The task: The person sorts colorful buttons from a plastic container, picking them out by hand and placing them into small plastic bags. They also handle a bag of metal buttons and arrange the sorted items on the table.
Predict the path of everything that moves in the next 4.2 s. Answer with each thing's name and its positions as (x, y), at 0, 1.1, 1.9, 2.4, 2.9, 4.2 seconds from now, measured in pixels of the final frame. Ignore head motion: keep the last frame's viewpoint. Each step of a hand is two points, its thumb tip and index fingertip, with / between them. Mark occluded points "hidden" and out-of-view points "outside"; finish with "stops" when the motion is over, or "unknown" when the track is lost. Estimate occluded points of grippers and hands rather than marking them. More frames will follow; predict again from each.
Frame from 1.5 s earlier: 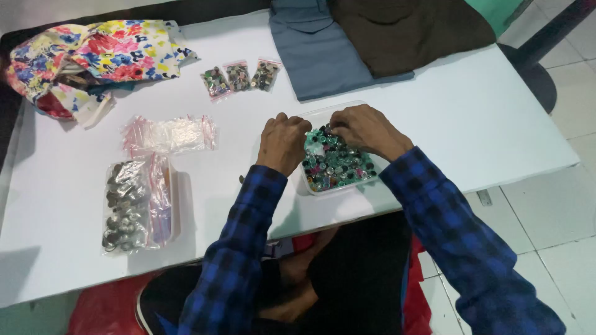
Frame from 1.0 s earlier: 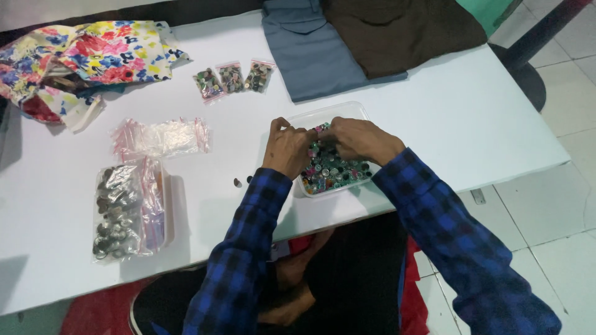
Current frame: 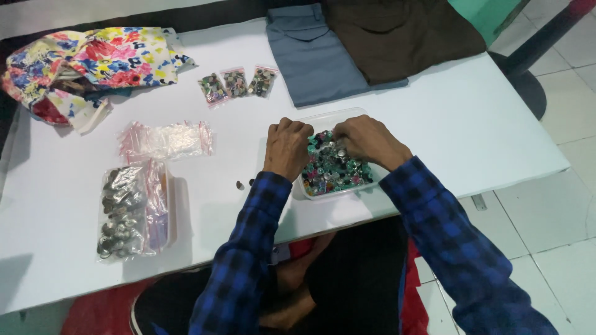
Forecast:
right hand: (345, 137)/(339, 140) (350, 133)/(342, 133) (349, 157)/(344, 158) (339, 147)/(335, 143) (336, 143)/(330, 142) (327, 142)/(323, 139)

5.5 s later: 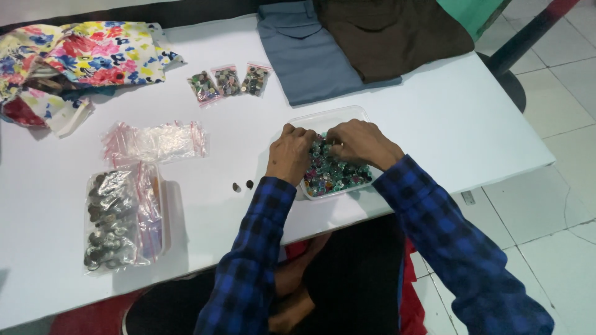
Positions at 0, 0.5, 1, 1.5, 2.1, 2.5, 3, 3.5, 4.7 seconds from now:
left hand: (302, 150)/(311, 142) (302, 149)/(311, 142) (303, 144)/(312, 139) (311, 150)/(320, 143) (313, 153)/(321, 141) (322, 150)/(321, 142) (324, 151)/(325, 144) (321, 156)/(320, 152) (321, 151)/(327, 147)
right hand: (333, 148)/(331, 144) (333, 139)/(329, 133) (343, 152)/(340, 147) (333, 135)/(329, 128) (333, 144)/(331, 140) (329, 146)/(321, 147) (346, 137)/(338, 131) (357, 151)/(353, 151) (347, 150)/(347, 144)

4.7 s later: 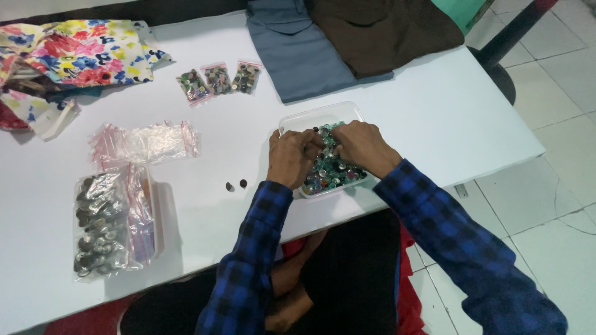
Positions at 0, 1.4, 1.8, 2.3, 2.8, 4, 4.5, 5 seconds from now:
dark round button: hidden hidden (310, 134) (227, 197) (231, 197) (233, 195) stops
dark round button: hidden hidden (316, 130) (241, 196) stops
left hand: (314, 148)/(320, 144) (314, 148)/(318, 146) (307, 139)/(309, 136) (224, 203)/(221, 200) (228, 202)/(225, 197) (234, 200)/(228, 194) (233, 198)/(219, 182) (316, 157)/(321, 149)
right hand: (340, 147)/(340, 141) (334, 145)/(329, 139) (319, 130)/(312, 121) (242, 199)/(236, 197) (243, 195)/(240, 187) (245, 195)/(242, 179) (250, 201)/(244, 181) (332, 140)/(323, 130)

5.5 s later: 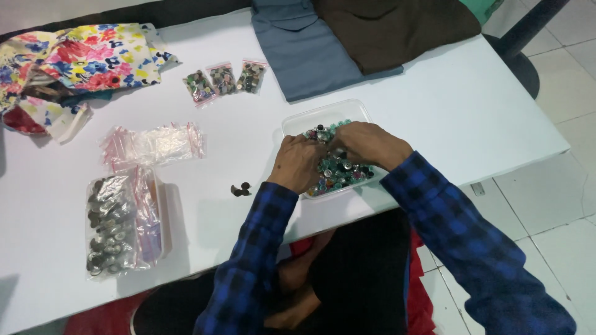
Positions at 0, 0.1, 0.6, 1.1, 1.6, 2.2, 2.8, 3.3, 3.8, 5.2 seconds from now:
left hand: (312, 167)/(321, 162) (312, 166)/(324, 155) (310, 146)/(322, 137) (310, 141)/(320, 137) (308, 142)/(317, 140) (306, 150)/(316, 130) (310, 147)/(318, 129) (308, 143)/(318, 131) (312, 142)/(317, 133) (302, 146)/(313, 134)
right hand: (350, 152)/(337, 150) (341, 142)/(330, 135) (343, 150)/(333, 145) (341, 143)/(335, 134) (342, 148)/(336, 140) (337, 144)/(339, 144) (329, 154)/(332, 151) (329, 143)/(320, 144) (333, 139)/(326, 137) (334, 146)/(333, 143)

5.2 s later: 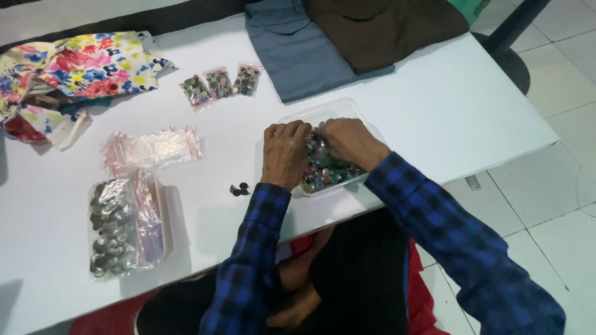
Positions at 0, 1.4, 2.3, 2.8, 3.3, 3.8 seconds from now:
right hand: (330, 143)/(329, 140) (331, 154)/(326, 150) (333, 139)/(324, 137) (324, 139)/(320, 130) (323, 134)/(317, 125) (333, 145)/(332, 138)

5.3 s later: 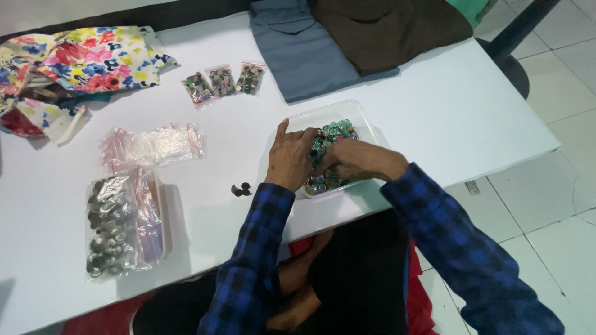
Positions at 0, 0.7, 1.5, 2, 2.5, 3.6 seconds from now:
left hand: (304, 153)/(316, 136) (305, 156)/(314, 146) (306, 155)/(306, 162) (309, 163)/(314, 146) (312, 156)/(318, 146) (313, 159)/(318, 154)
right hand: (332, 169)/(315, 170) (331, 162)/(325, 158) (334, 162)/(326, 161) (332, 149)/(322, 146) (352, 151)/(344, 153) (338, 147)/(337, 144)

